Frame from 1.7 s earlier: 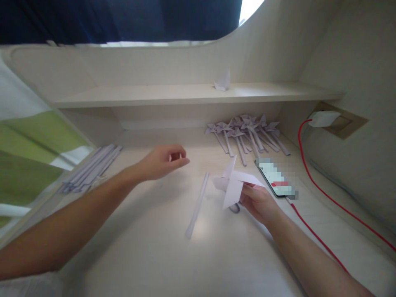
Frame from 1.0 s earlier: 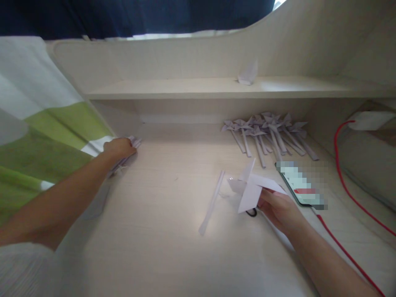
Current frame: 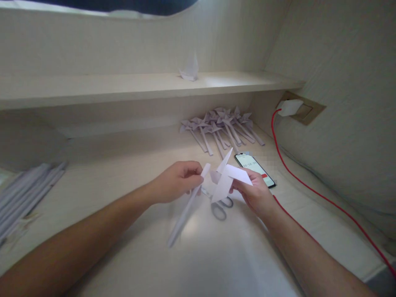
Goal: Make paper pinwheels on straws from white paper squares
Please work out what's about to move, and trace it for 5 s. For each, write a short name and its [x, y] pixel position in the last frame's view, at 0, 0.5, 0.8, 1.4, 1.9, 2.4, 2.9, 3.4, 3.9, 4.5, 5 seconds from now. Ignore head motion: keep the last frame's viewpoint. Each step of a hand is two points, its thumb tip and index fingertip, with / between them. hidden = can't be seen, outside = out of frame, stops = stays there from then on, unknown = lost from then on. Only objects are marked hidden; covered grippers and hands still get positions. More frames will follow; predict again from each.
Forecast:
white paper pinwheel head: [225, 175] [223, 178] [224, 177] [223, 177] [224, 178] [224, 185] [219, 183] [216, 182] [216, 184] [216, 181] [231, 182]
white paper straw: [189, 205] [189, 204] [193, 205] [191, 203] [204, 185] [207, 182] hidden hidden hidden hidden hidden
left hand: [202, 180]/[200, 187] [208, 184]/[207, 191] [211, 186]/[208, 192] [210, 185]/[207, 191] [208, 185]/[208, 189] [205, 184]/[213, 181] [202, 183]/[214, 176] [202, 182]/[212, 172] [204, 185]/[211, 177] [204, 183]/[211, 181] [201, 186]/[221, 177]
right hand: [227, 180]/[229, 184] [223, 182]/[227, 189] [223, 181]/[228, 189] [224, 182]/[229, 189] [225, 183]/[228, 191] [227, 187]/[226, 194] [226, 187]/[226, 201] [224, 184]/[225, 199] [219, 187]/[221, 201] [223, 186]/[221, 194] [238, 193]/[231, 201]

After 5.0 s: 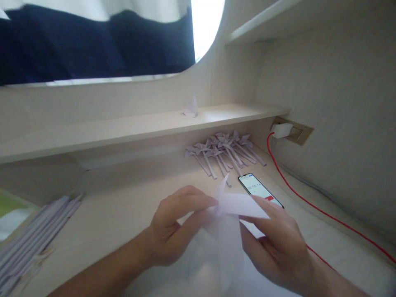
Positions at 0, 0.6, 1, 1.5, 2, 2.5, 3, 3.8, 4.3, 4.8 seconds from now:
white paper pinwheel head: [229, 211] [215, 197] [216, 201] [214, 201] [215, 197] [218, 199] [217, 197] [217, 202] [215, 202] [213, 200]
white paper straw: hidden [193, 200] [194, 201] [194, 204] [197, 200] [200, 195] [199, 199] stops
left hand: [204, 215]/[219, 208] [189, 201]/[191, 188] [190, 201]/[191, 191] [194, 204]/[192, 196] [196, 203]/[199, 193] [197, 201]/[205, 188] [196, 202]/[207, 191] [200, 204]/[208, 196] [202, 204]/[210, 195] [202, 204]/[209, 199]
right hand: [237, 222]/[230, 230] [226, 211]/[215, 214] [222, 213]/[221, 218] [223, 209]/[220, 217] [225, 204]/[219, 210] [230, 200]/[227, 211] [228, 200]/[223, 209] [223, 205]/[223, 214] [218, 205]/[223, 224] [214, 203]/[220, 217]

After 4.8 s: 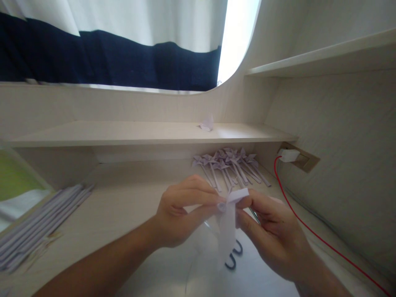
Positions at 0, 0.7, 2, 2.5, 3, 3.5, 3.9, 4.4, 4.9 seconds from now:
white paper pinwheel head: [230, 208] [205, 168] [248, 159] [250, 160] hidden hidden hidden hidden hidden
white paper straw: [221, 206] [205, 202] [252, 176] [253, 174] hidden hidden hidden hidden hidden
folded white paper piece: [207, 124] [207, 124] [207, 124] [207, 124] [207, 124] [208, 122] [205, 121] [193, 128] [187, 155]
left hand: [219, 211]/[229, 206] [206, 173]/[206, 173] [178, 185]/[178, 186] [179, 192]/[180, 192] [177, 191]/[178, 193] [176, 189]/[179, 191] [177, 177]/[178, 179] [179, 158]/[175, 147] [190, 158]/[189, 150]
right hand: [231, 210]/[235, 224] [220, 198]/[222, 199] [251, 189]/[254, 190] [252, 183]/[254, 180] [231, 139]/[229, 138] [213, 124]/[213, 121] [220, 123]/[215, 122] [210, 137]/[209, 128] [204, 157]/[202, 150]

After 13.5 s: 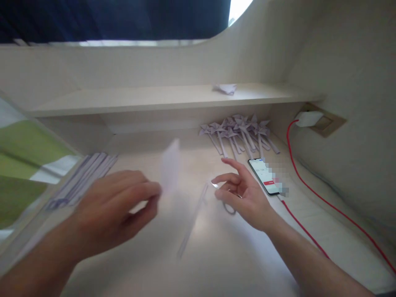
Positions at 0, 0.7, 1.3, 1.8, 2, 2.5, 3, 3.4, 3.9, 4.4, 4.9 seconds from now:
white paper square: hidden [252, 105] [242, 138] [246, 139] [247, 141] [250, 140] [251, 132] [253, 136] stops
right hand: [217, 190]/[223, 163] [276, 126]/[274, 120] [254, 139]/[252, 136] [256, 137]/[258, 136] [257, 138]/[259, 136] [259, 137]/[265, 133] [274, 130]/[274, 129] [275, 130]/[279, 127] [275, 129]/[276, 130] [273, 132]/[279, 131] [274, 128]/[276, 131]

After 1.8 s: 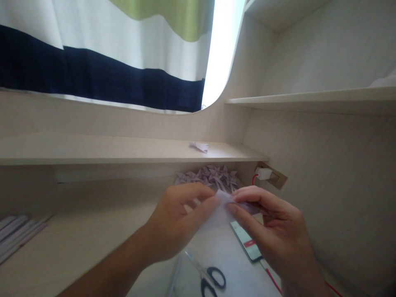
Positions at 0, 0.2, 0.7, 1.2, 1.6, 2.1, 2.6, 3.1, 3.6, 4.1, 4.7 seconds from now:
left hand: [217, 198]/[220, 210] [216, 201]/[221, 207] [218, 204]/[221, 209] [210, 196]/[213, 198] [209, 197]/[211, 198] [210, 199]/[211, 199] [210, 198]/[211, 197] [214, 200]/[213, 197] [214, 200]/[212, 199] [213, 197]/[210, 195] [214, 199]/[212, 200]
right hand: [230, 205]/[231, 204] [230, 207]/[232, 205] [232, 206]/[236, 202] [242, 202]/[242, 200] [243, 203]/[245, 200] [243, 202]/[244, 202] [242, 204]/[246, 203] [242, 200]/[244, 201] [238, 203]/[237, 212] [246, 198]/[243, 211] [237, 202]/[232, 203]

